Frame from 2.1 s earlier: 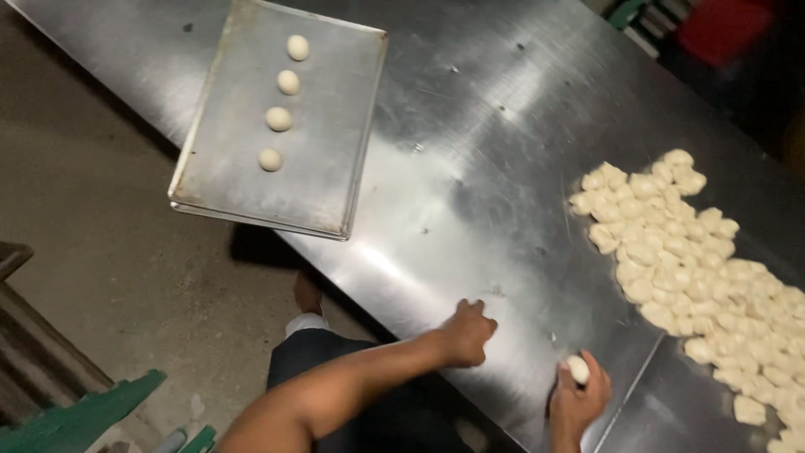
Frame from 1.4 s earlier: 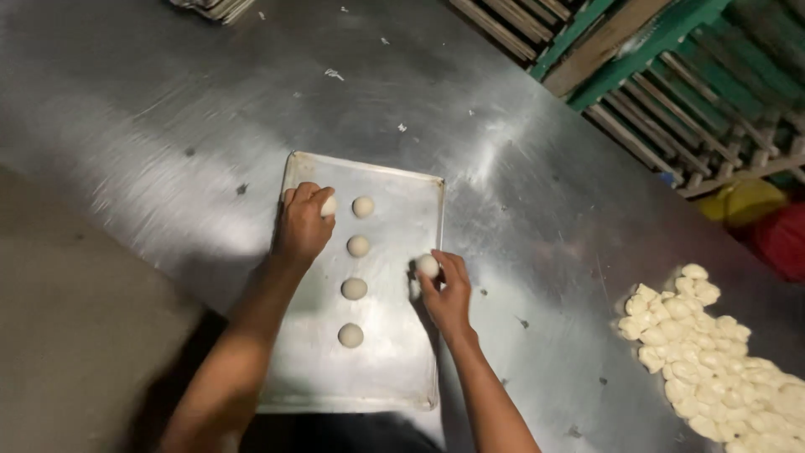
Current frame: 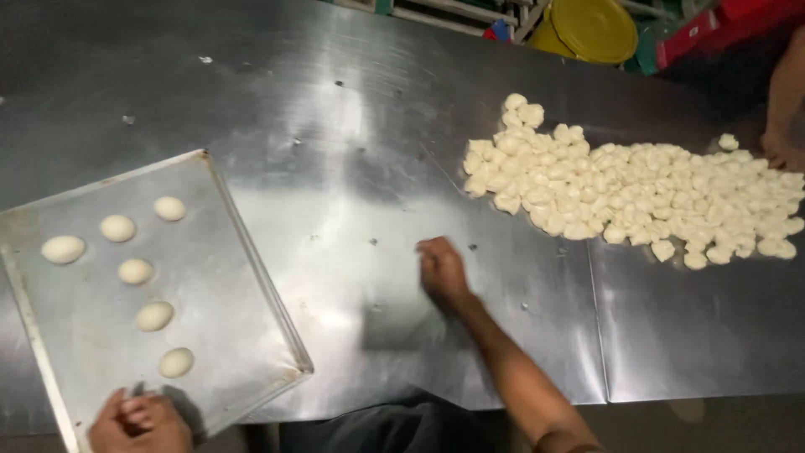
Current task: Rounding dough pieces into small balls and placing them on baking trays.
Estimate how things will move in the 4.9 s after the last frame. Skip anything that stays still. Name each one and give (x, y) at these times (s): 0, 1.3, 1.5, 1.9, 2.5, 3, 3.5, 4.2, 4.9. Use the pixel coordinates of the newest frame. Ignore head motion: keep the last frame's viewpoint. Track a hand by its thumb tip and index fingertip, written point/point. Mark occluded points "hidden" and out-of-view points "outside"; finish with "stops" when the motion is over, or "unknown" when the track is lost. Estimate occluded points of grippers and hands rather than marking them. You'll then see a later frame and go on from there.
metal baking tray stack: (148, 308) (314, 294) stops
dough ball: hidden (451, 221) (453, 218) (476, 329) hidden hidden hidden hidden hidden
dough ball: hidden hidden (518, 237) (546, 389) hidden hidden hidden hidden hidden
left hand: (149, 399)/(129, 396) (480, 285)/(458, 265) (462, 247)/(453, 222) (485, 338)/(470, 320) (481, 316)/(475, 307) (487, 260)/(476, 256) (473, 326)/(465, 321) (502, 332)/(498, 324) (510, 273)/(506, 267)
right hand: (425, 256)/(418, 249) (463, 213)/(463, 198) (502, 239)/(509, 230) (535, 387)/(541, 379) (516, 304)/(517, 295) (539, 251)/(545, 245) (548, 313)/(547, 299) (529, 304)/(530, 291) (521, 252)/(526, 239)

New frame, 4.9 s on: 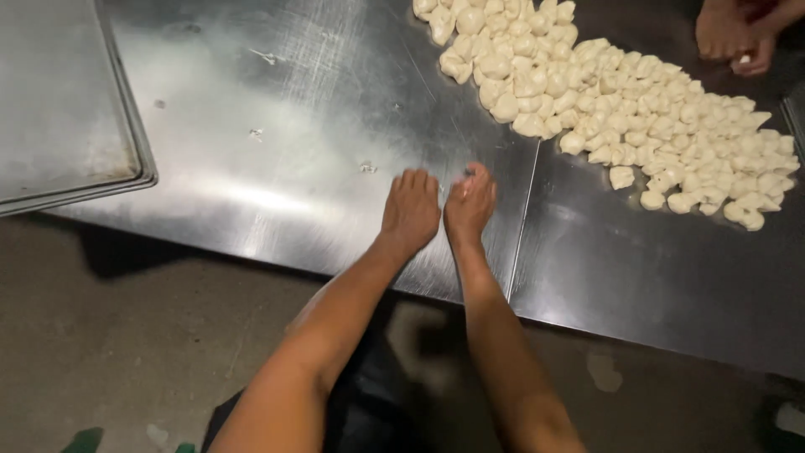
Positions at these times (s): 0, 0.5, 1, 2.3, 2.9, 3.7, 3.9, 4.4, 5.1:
metal baking tray stack: (63, 101) (63, 101) (63, 101) (63, 101) (63, 101) (63, 101) (63, 101) (63, 101) outside
dough ball: hidden hidden (456, 287) hidden hidden (173, 240) outside outside outside
left hand: (430, 199)/(429, 190) (373, 183)/(369, 171) (373, 278)/(370, 256) (423, 192)/(419, 180) (362, 280)/(361, 267) outside outside outside outside
right hand: (459, 181)/(469, 165) (485, 188)/(494, 176) (439, 266)/(443, 252) (478, 183)/(486, 179) (463, 266)/(474, 258) (271, 245)/(280, 216) (70, 180)/(65, 148) (14, 132)/(9, 104) (83, 195)/(85, 162)

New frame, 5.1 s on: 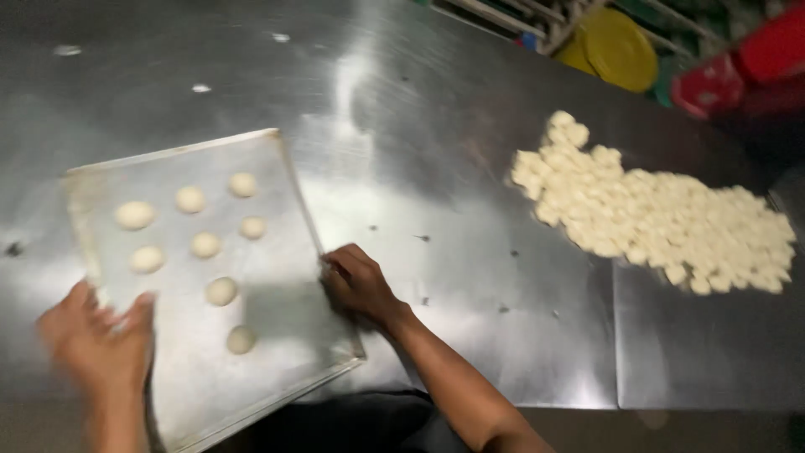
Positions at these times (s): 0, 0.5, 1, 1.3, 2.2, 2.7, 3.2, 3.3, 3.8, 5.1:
metal baking tray stack: (216, 283) (207, 243) stops
dough ball: hidden (564, 222) (547, 321) (549, 386) (537, 341) hidden hidden hidden hidden hidden
left hand: (151, 307)/(94, 289) (356, 299)/(353, 283) (548, 220)/(544, 207) (565, 233)/(564, 221) (472, 329)/(463, 321) (505, 275)/(497, 269) (473, 308)/(467, 301) (483, 289)/(478, 282) (456, 343)/(447, 338) (499, 289)/(494, 280)
right hand: (329, 273)/(331, 249) (557, 229)/(559, 216) (550, 323)/(549, 315) (539, 382)/(544, 376) (533, 333)/(535, 322) (527, 262)/(533, 257) (550, 318)/(552, 305) (543, 298)/(549, 285) (530, 328)/(527, 315) (527, 269)/(531, 267)

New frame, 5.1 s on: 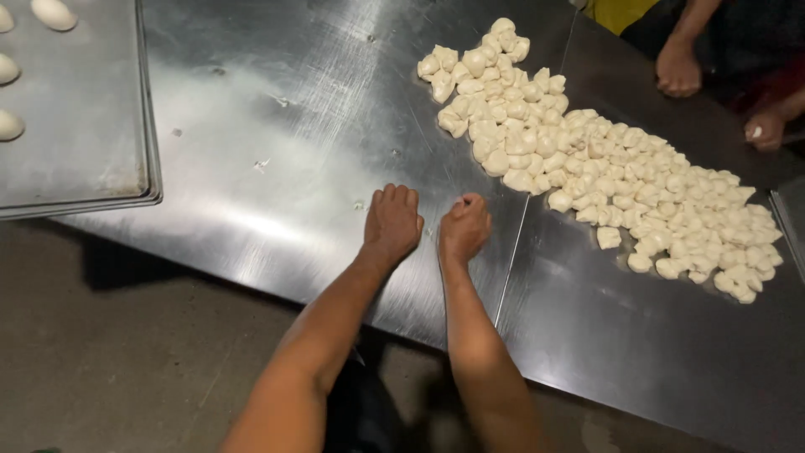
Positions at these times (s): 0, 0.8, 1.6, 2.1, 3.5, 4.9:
dough ball: hidden hidden hidden (463, 250) (24, 115) (39, 67)
left hand: (414, 219)/(409, 208) (426, 226)/(420, 211) (435, 210)/(432, 201) (355, 245)/(359, 232) outside (396, 218)/(403, 202)
right hand: (460, 206)/(466, 204) (481, 213)/(488, 212) (496, 214)/(499, 212) (451, 254)/(458, 243) (39, 136)/(44, 103) (495, 208)/(511, 190)

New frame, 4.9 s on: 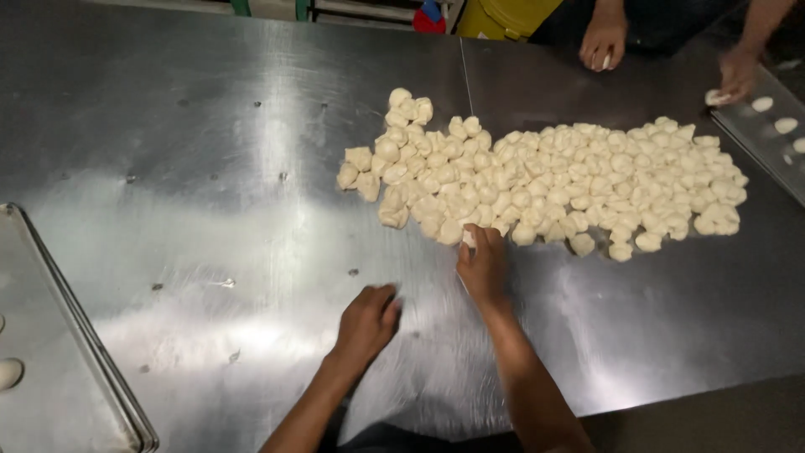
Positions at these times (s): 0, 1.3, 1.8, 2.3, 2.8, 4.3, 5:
dough ball: (469, 237) (474, 297) hidden hidden hidden hidden hidden
left hand: (393, 300)/(391, 284) (430, 312)/(420, 307) (395, 314)/(385, 310) (400, 370)/(393, 364) (420, 268)/(409, 260) (425, 289)/(417, 283) (422, 339)/(416, 331)
right hand: (463, 244)/(467, 226) (458, 292)/(464, 279) (473, 279)/(478, 264) (478, 325)/(471, 315) (444, 241)/(449, 233) (485, 248)/(492, 243) (515, 279)/(518, 275)

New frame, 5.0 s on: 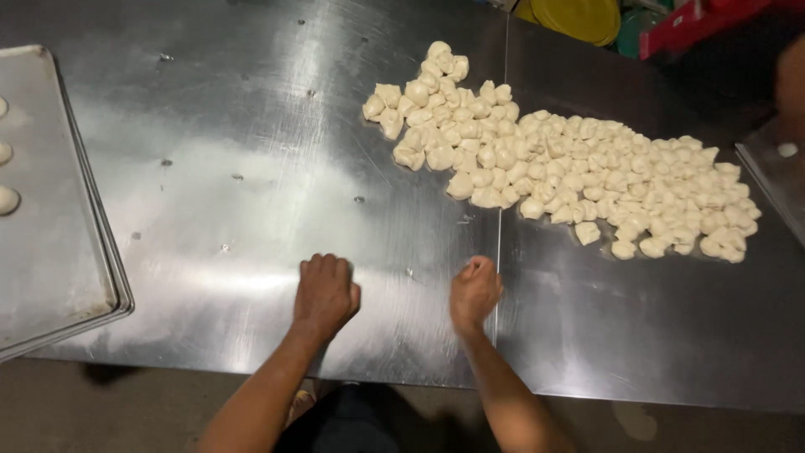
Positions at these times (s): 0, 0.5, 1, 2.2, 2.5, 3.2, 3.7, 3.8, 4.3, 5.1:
metal baking tray stack: (48, 208) (48, 208) (48, 208) (48, 208) (48, 208) (48, 208) outside outside (24, 311) (33, 264)
dough ball: hidden (448, 329) hidden outside outside outside outside stops
left hand: (351, 285)/(346, 275) (378, 337)/(377, 322) (389, 287)/(386, 277) outside outside outside outside outside (32, 422)/(24, 420) (24, 377)/(20, 374)
right hand: (469, 265)/(473, 262) (442, 319)/(446, 307) (461, 255)/(473, 255) (10, 369)/outside (25, 366)/(26, 341) (9, 367)/(12, 334) (65, 161)/(103, 139) (62, 148)/(106, 122) (43, 163)/(92, 128) outside/(10, 109)

